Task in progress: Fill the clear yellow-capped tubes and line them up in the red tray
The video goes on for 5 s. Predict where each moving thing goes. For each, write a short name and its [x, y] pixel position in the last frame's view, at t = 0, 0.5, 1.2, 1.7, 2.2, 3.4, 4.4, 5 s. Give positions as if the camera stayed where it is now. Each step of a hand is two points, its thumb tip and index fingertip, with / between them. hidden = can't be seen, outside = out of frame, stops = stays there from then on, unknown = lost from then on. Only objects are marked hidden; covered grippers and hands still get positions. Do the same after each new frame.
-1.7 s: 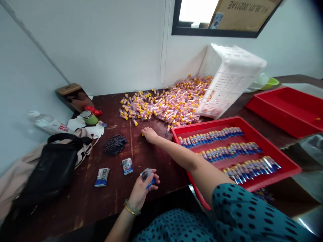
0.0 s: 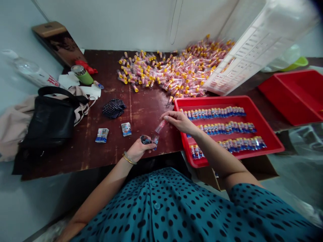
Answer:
stack of blue label sleeves: [147, 140] [148, 141] [158, 142] [157, 136] [148, 136] [149, 139] [164, 141] [166, 137]
clear yellow-capped tube: [161, 126] [161, 135] [165, 143] [194, 111] hidden hidden hidden hidden
clear yellow-capped tube: [171, 100] [171, 100] [171, 100] [171, 100] hidden [166, 129] [169, 143] [171, 140]
left hand: [157, 145]/[151, 142] [159, 147]/[155, 143] [169, 144]/[168, 141] [166, 136]/[166, 134] [155, 134]/[155, 135] [162, 144]/[157, 144] [175, 143]/[173, 139] [177, 138]/[176, 135]
right hand: [164, 117]/[161, 120] [163, 125]/[161, 125] [168, 142]/[166, 139] [194, 108]/[195, 104] [159, 95]/[161, 92] [174, 121]/[170, 118] [175, 144]/[174, 142] [170, 155]/[180, 127]

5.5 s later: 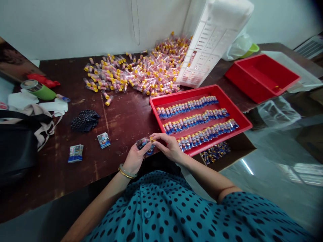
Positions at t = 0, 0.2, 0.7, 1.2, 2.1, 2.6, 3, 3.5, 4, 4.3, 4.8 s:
stack of blue label sleeves: [143, 144] [143, 144] [137, 144] [121, 152] [118, 151] [122, 153] [126, 151] stops
clear yellow-capped tube: [151, 145] [150, 145] [169, 110] hidden hidden hidden hidden hidden hidden hidden hidden
clear yellow-capped tube: [109, 100] [109, 100] [109, 100] [109, 100] [135, 141] [144, 138] [144, 141] [148, 132] [149, 135] [146, 146] [146, 141]
clear yellow-capped tube: hidden hidden hidden hidden [146, 123] [148, 136] [147, 138] [156, 124] [157, 125] [150, 141] [150, 138]
left hand: [152, 143]/[151, 139] [152, 143]/[152, 139] [144, 140]/[146, 138] [127, 145]/[132, 151] [128, 148]/[129, 146] [132, 150]/[133, 150] [138, 150]/[135, 149] [141, 149]/[137, 150] [141, 152]/[138, 152] [141, 149]/[139, 150] [141, 149]/[139, 153]
right hand: [154, 144]/[152, 140] [152, 146]/[150, 143] [169, 106]/[170, 102] [108, 102]/[99, 99] [137, 128]/[141, 131] [143, 141]/[143, 141] [141, 144]/[142, 145] [147, 129]/[147, 125] [149, 129]/[148, 126] [144, 147]/[143, 145] [142, 144]/[144, 144]

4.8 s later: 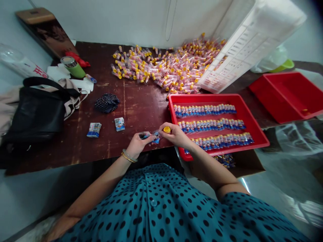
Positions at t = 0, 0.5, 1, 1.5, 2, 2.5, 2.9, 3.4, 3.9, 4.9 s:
stack of blue label sleeves: [145, 136] [143, 136] [139, 135] [145, 139] [153, 138] [156, 137] [158, 138] [157, 131] [152, 136] [148, 136]
clear yellow-capped tube: [158, 133] [166, 125] [164, 135] [162, 135] [161, 138] [183, 120] [185, 109] hidden hidden hidden
clear yellow-capped tube: [167, 130] [179, 118] [172, 128] [177, 120] [173, 137] [195, 116] [191, 104] [177, 125] [178, 120] [172, 122]
left hand: [157, 137]/[153, 141] [154, 137]/[150, 139] [152, 137]/[148, 137] [158, 145]/[155, 144] [164, 140]/[163, 138] [165, 134]/[166, 134] [164, 135]/[166, 137] [168, 131]/[167, 132] [165, 140]/[160, 142] [160, 142]/[156, 141]
right hand: [159, 133]/[160, 134] [168, 121]/[168, 119] [163, 131]/[165, 131] [165, 124]/[167, 122] [166, 138]/[166, 135] [189, 113]/[188, 115] [188, 103]/[191, 103] [168, 128]/[170, 130] [180, 119]/[176, 116] [177, 116]/[174, 110]

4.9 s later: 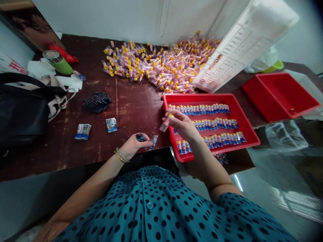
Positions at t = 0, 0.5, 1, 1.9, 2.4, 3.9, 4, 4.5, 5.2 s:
stack of blue label sleeves: [141, 138] [146, 138] [151, 140] [138, 136] [122, 136] [127, 135] [128, 135] [133, 139] [134, 139]
clear yellow-capped tube: [166, 122] [159, 133] [159, 140] [185, 106] hidden hidden hidden hidden hidden
left hand: [154, 144]/[150, 143] [156, 140]/[155, 138] [161, 140]/[160, 138] [147, 133]/[148, 134] [127, 131]/[132, 135] [135, 132]/[136, 130] [138, 133]/[139, 132] [141, 137]/[141, 136] [144, 139]/[143, 139]
right hand: [171, 118]/[168, 111] [161, 128]/[165, 126] [163, 139]/[163, 136] [183, 97]/[184, 94] [151, 82]/[152, 78] [145, 135]/[144, 130] [143, 133]/[144, 131] [158, 128]/[155, 128] [145, 135]/[146, 135]

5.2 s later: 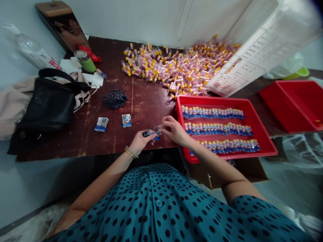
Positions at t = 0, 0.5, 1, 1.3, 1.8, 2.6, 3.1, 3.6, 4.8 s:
stack of blue label sleeves: [148, 134] [146, 134] [154, 135] [158, 140] [165, 137] [163, 137] [151, 129] [149, 131] [153, 134]
clear yellow-capped tube: [159, 128] [169, 123] [166, 128] [169, 136] [172, 140] [207, 111] hidden hidden hidden
clear yellow-capped tube: hidden hidden hidden [174, 124] [174, 124] [174, 124] [167, 122] [163, 129] [164, 133]
left hand: [158, 135]/[156, 135] [158, 138]/[153, 136] [163, 137]/[162, 137] [167, 141]/[168, 141] [175, 140]/[174, 138] [172, 135]/[171, 136] [156, 127]/[156, 128] [159, 131]/[157, 131] [164, 135]/[163, 135]
right hand: [159, 131]/[160, 131] [177, 117]/[174, 115] [169, 124]/[170, 124] [176, 131]/[174, 131] [173, 141]/[173, 138] [207, 107]/[206, 105] [168, 124]/[166, 125] [158, 129]/[161, 133] [168, 130]/[167, 129]

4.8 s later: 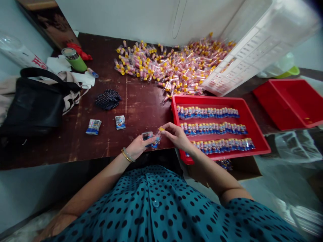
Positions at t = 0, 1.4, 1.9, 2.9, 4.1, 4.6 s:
stack of blue label sleeves: [148, 137] [147, 134] [128, 131] [139, 136] [159, 138] [157, 136]
clear yellow-capped tube: [166, 98] [166, 98] [152, 113] [164, 121] [164, 139] [205, 108]
left hand: [158, 138]/[158, 138] [155, 130]/[156, 131] [136, 126]/[136, 128] [152, 140]/[147, 139] [170, 140]/[169, 137] [166, 132]/[166, 132]
right hand: [162, 133]/[161, 132] [173, 96]/[170, 94] [154, 115]/[151, 111] [171, 118]/[170, 115] [168, 139]/[168, 138] [205, 106]/[204, 104]

